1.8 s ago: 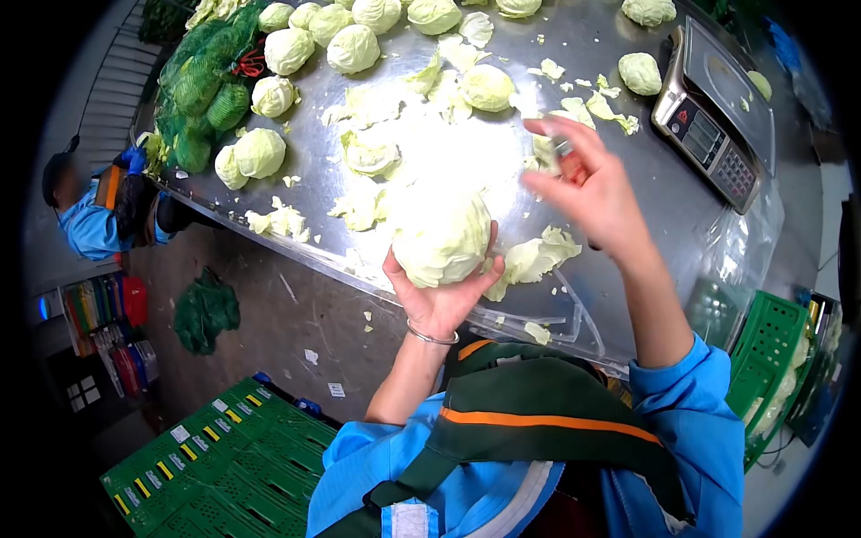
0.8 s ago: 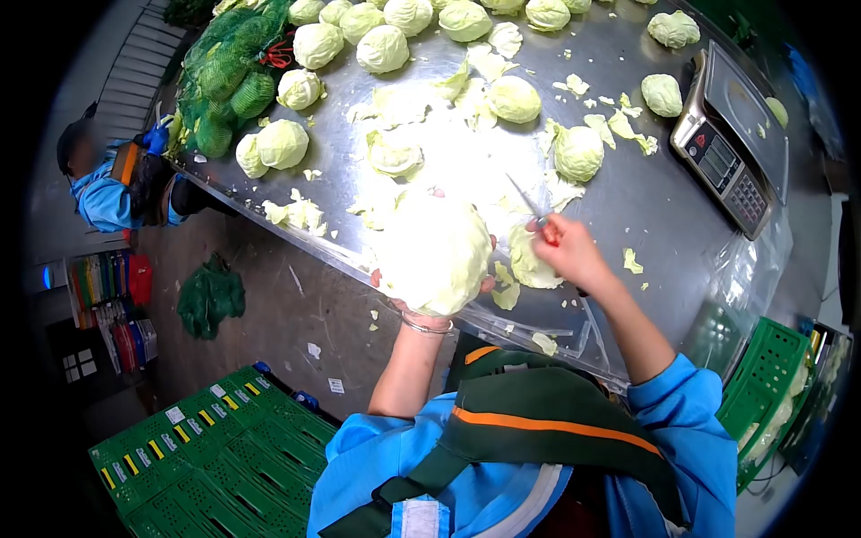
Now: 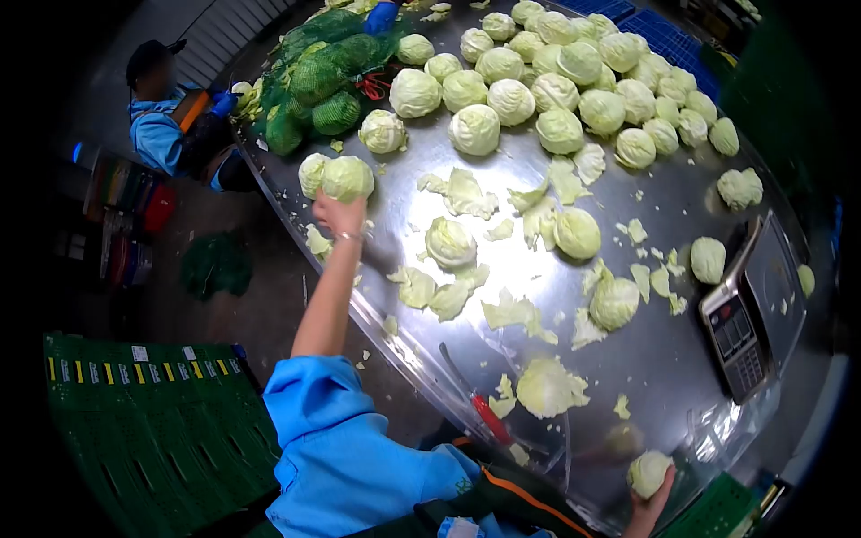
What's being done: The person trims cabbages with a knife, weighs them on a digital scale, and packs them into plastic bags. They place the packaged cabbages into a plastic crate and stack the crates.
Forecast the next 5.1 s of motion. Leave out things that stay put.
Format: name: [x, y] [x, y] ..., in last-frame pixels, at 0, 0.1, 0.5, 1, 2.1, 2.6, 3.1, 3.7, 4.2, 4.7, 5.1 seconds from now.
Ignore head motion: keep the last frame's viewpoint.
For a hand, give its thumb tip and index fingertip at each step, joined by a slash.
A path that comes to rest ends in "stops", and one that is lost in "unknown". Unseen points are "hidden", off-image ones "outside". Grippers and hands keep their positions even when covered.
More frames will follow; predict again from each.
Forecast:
red-handled curved knife: [478, 401] [478, 401] [478, 401] [478, 401] [478, 401] [478, 401] [478, 401] [484, 409] [651, 410] [593, 349] [570, 409]
pale trimmed cabbage: [650, 473] [649, 475] [659, 450] [650, 436] [657, 443] stops
large green cabbage: [347, 179] [350, 179] [384, 174] [690, 237] [648, 192] stops
smooth small cabbage: [576, 233] [576, 233] [576, 233] [576, 233] [576, 233] [696, 268] stops
pale green cabbage: [613, 303] [613, 303] [613, 303] [613, 303] [613, 303] [660, 271] stops
loose-leafed cabbage: [451, 242] [451, 242] [451, 242] [451, 242] [451, 242] [456, 242] [489, 258] [564, 189] stops
loose cabbage leaves: [484, 262] [484, 262] [484, 262] [484, 262] [550, 235] [496, 271] [506, 317] [483, 307] [483, 307] [376, 200] [371, 196]
left hand: [365, 195]/[317, 188] [351, 174]/[299, 186] [384, 166]/[368, 158] [695, 266]/[684, 209] [599, 188]/[602, 166] [461, 253]/[466, 211] [498, 281]/[484, 226] [481, 414]/[496, 408] [562, 421]/[589, 413] [472, 252]/[482, 242] [415, 239]/[404, 212]
right hand: [674, 467]/[659, 457] [670, 465]/[659, 458] [676, 438]/[682, 436] [664, 428]/[674, 424] [615, 312]/[644, 280] [645, 279]/[661, 249] [563, 384]/[584, 354] [533, 418]/[538, 405] [640, 403]/[645, 391] [565, 367]/[569, 354] [599, 378]/[616, 349]

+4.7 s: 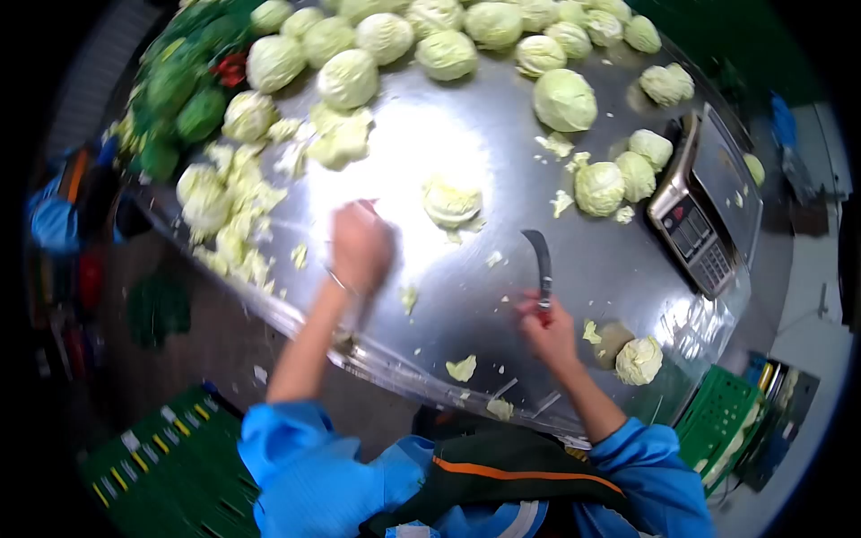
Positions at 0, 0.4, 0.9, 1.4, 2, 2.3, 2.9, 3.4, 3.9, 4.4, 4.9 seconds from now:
red-handled curved knife: [543, 285] [541, 347] stops
pale trimmed cabbage: [639, 360] [639, 360] [639, 360] [639, 360] [638, 362] [637, 363] [658, 309] [749, 226] [753, 232] stops
pale green cabbage: [599, 188] [599, 188] [598, 253] [585, 298] [598, 222] [600, 225] [600, 225] [600, 225] [621, 363] [620, 437] [647, 451]
round veined cabbage: [348, 79] [348, 79] [348, 79] [348, 79] [348, 79] [348, 79] [341, 79] [431, 122] [585, 236] [598, 233] [598, 233]
clear plastic bag: hidden hidden hidden hidden hidden hidden hidden hidden [709, 314] [709, 314] [719, 329]
left hand: [375, 221]/[382, 206] [313, 221]/[292, 196] [580, 199]/[594, 161] [495, 272]/[497, 231] [451, 104]/[427, 68] [457, 60]/[445, 34] [368, 88]/[323, 61] [376, 86]/[447, 74] [686, 308]/[680, 276] [685, 369]/[684, 365] [722, 345]/[719, 341]
right hand: [519, 316]/[519, 299] [560, 315]/[570, 281] [604, 261]/[618, 232] [619, 323]/[597, 253] [587, 236]/[598, 197] [645, 355]/[672, 340] [688, 308]/[659, 291] [750, 217]/[767, 228] [741, 356]/[766, 306] [676, 460]/[663, 436] [699, 466]/[695, 441]

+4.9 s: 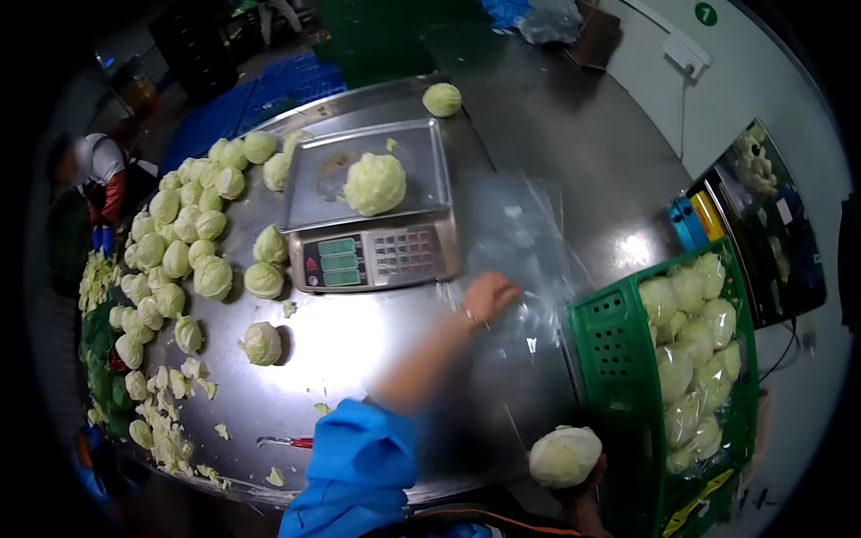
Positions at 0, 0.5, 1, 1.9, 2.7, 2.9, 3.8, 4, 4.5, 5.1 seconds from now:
pale trimmed cabbage: [375, 184] [375, 184] [375, 184] [375, 184] [377, 182] [367, 451] [321, 430] [327, 424] [335, 392] [365, 414]
pale green cabbage: [565, 456] [536, 448] [505, 505] [417, 452] [328, 388] [325, 388] [313, 384] [312, 381] [384, 373] [389, 377]
clear plastic bag: [515, 276] [448, 372] [437, 395] [429, 439] [318, 389] [319, 392] [314, 409] [315, 406] [365, 404] [380, 430]
left hand: [517, 293]/[512, 292] [440, 440]/[443, 431] [435, 457]/[440, 439] [388, 496]/[410, 474] [314, 445]/[314, 418] [327, 449]/[318, 403] [279, 427]/[269, 382] [272, 425]/[269, 378] [271, 416]/[292, 384] [328, 461]/[329, 459]
right hand: [612, 452]/[577, 426] [572, 459]/[521, 434] [526, 534]/[501, 491] [422, 483]/[421, 466] [355, 197]/[375, 154] [377, 442]/[338, 411] [333, 434]/[343, 421] [350, 420]/[352, 414] [407, 406]/[409, 401] [345, 526]/[340, 524]

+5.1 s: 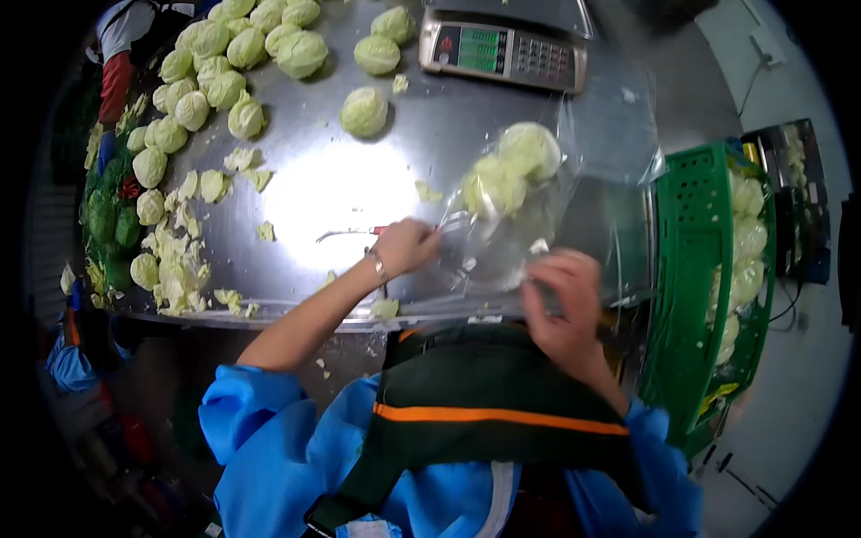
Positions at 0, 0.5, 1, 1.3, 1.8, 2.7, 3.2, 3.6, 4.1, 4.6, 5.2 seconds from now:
red-handled curved knife: [369, 231] [369, 231] [371, 243] [319, 263] [319, 263] [319, 263] [319, 263] [319, 263] [319, 263] hidden hidden
pale trimmed cabbage: [494, 187] [485, 184] [485, 184] [485, 184] [510, 161] [457, 235] [464, 232] [469, 236] [484, 216] [772, 323] [702, 340]
pale green cabbage: [529, 152] [521, 150] [521, 150] [521, 150] [546, 177] [506, 208] [505, 202] [508, 204] [536, 247] [745, 359] [684, 361]
clear plastic bag: [504, 208] [490, 204] [506, 199] [495, 196] [539, 157] [483, 223] [485, 218] [486, 219] [513, 224] [762, 340] [694, 351]
left hand: [442, 238]/[433, 242] [427, 226]/[431, 238] [405, 257]/[406, 239] [417, 237]/[412, 196] [418, 72]/[432, 71] [393, 214]/[397, 225] [478, 244]/[466, 206] [475, 254]/[456, 195] [466, 143]/[466, 159] [783, 362]/[800, 303] [713, 350]/[720, 327]
right hand: [534, 277]/[536, 269] [434, 320]/[444, 317] [595, 290]/[605, 257] [536, 227]/[528, 205] [692, 171]/[677, 155] [544, 217]/[538, 226] [532, 218]/[530, 226] [511, 194]/[515, 169] [582, 207]/[563, 219] [766, 367]/[750, 350] [740, 352]/[736, 349]

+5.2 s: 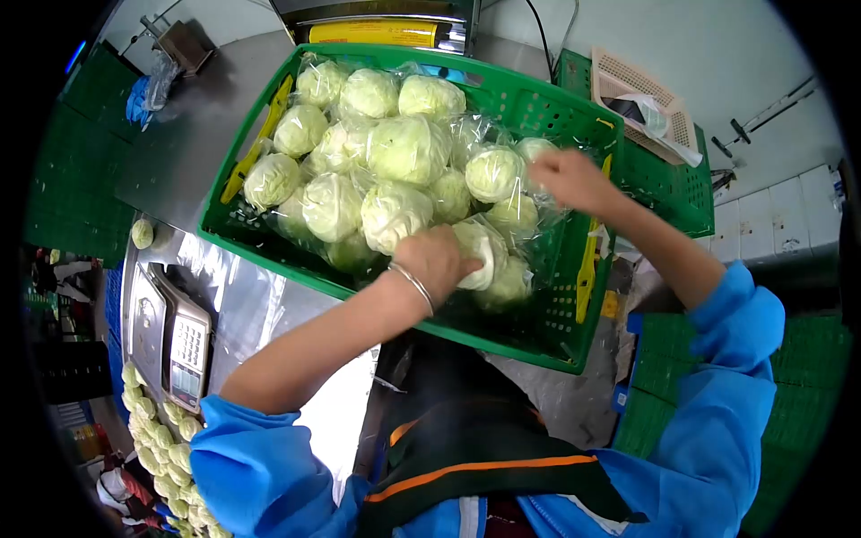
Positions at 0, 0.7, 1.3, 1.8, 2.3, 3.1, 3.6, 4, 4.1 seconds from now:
pale trimmed cabbage: [475, 254] [472, 249] [472, 249] [484, 259] [479, 271] [480, 269] [482, 325] hidden hidden
pale green cabbage: [504, 281] [506, 284] [506, 284] [523, 283] [526, 286] [535, 288] [538, 368] hidden hidden
clear plastic bag: [491, 266] [487, 266] [487, 266] [503, 271] [501, 279] [506, 280] [510, 347] hidden hidden
green crate of bagged cabbages: [414, 202] [414, 202] [414, 202] [414, 202] [414, 202] [436, 193] [462, 233] hidden hidden
bagged cabbage: [535, 156] [529, 150] [531, 155] [528, 155] [528, 155] [533, 159] [568, 204] hidden hidden
bagged pair of cabbages: [503, 192] [503, 192] [503, 192] [510, 205] [508, 201] [529, 204] [555, 278] hidden hidden
left hand: [478, 267]/[447, 237] [240, 123]/[219, 103] [448, 200]/[463, 150] [465, 273]/[496, 237] [348, 120]/[352, 72] [253, 123]/[245, 140] [253, 104]/[250, 112] unknown
right hand: [524, 180]/[525, 175] [646, 190]/[659, 175] [534, 160]/[557, 138] [515, 236]/[516, 184] [515, 239]/[512, 191] [600, 235]/[603, 222] [628, 321]/[634, 302] unknown

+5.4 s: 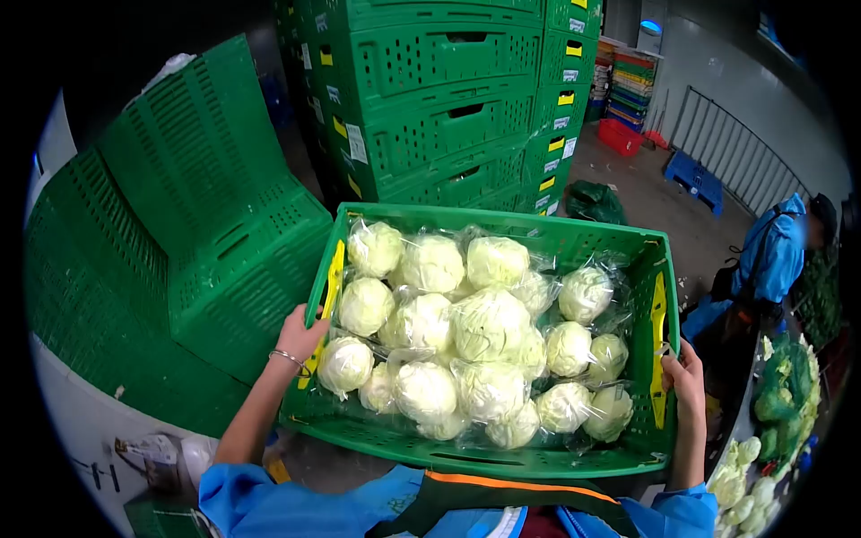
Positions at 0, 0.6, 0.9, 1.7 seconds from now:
green crate of bagged cabbages: [484, 339] [497, 330] [497, 331] [516, 329]
bagged pair of cabbages: [585, 352] [589, 337] [589, 336] [608, 347]
left hand: [325, 322]/[317, 312] [344, 314]/[336, 301] stops
right hand: [665, 358]/[666, 337] [675, 344]/[676, 325] stops

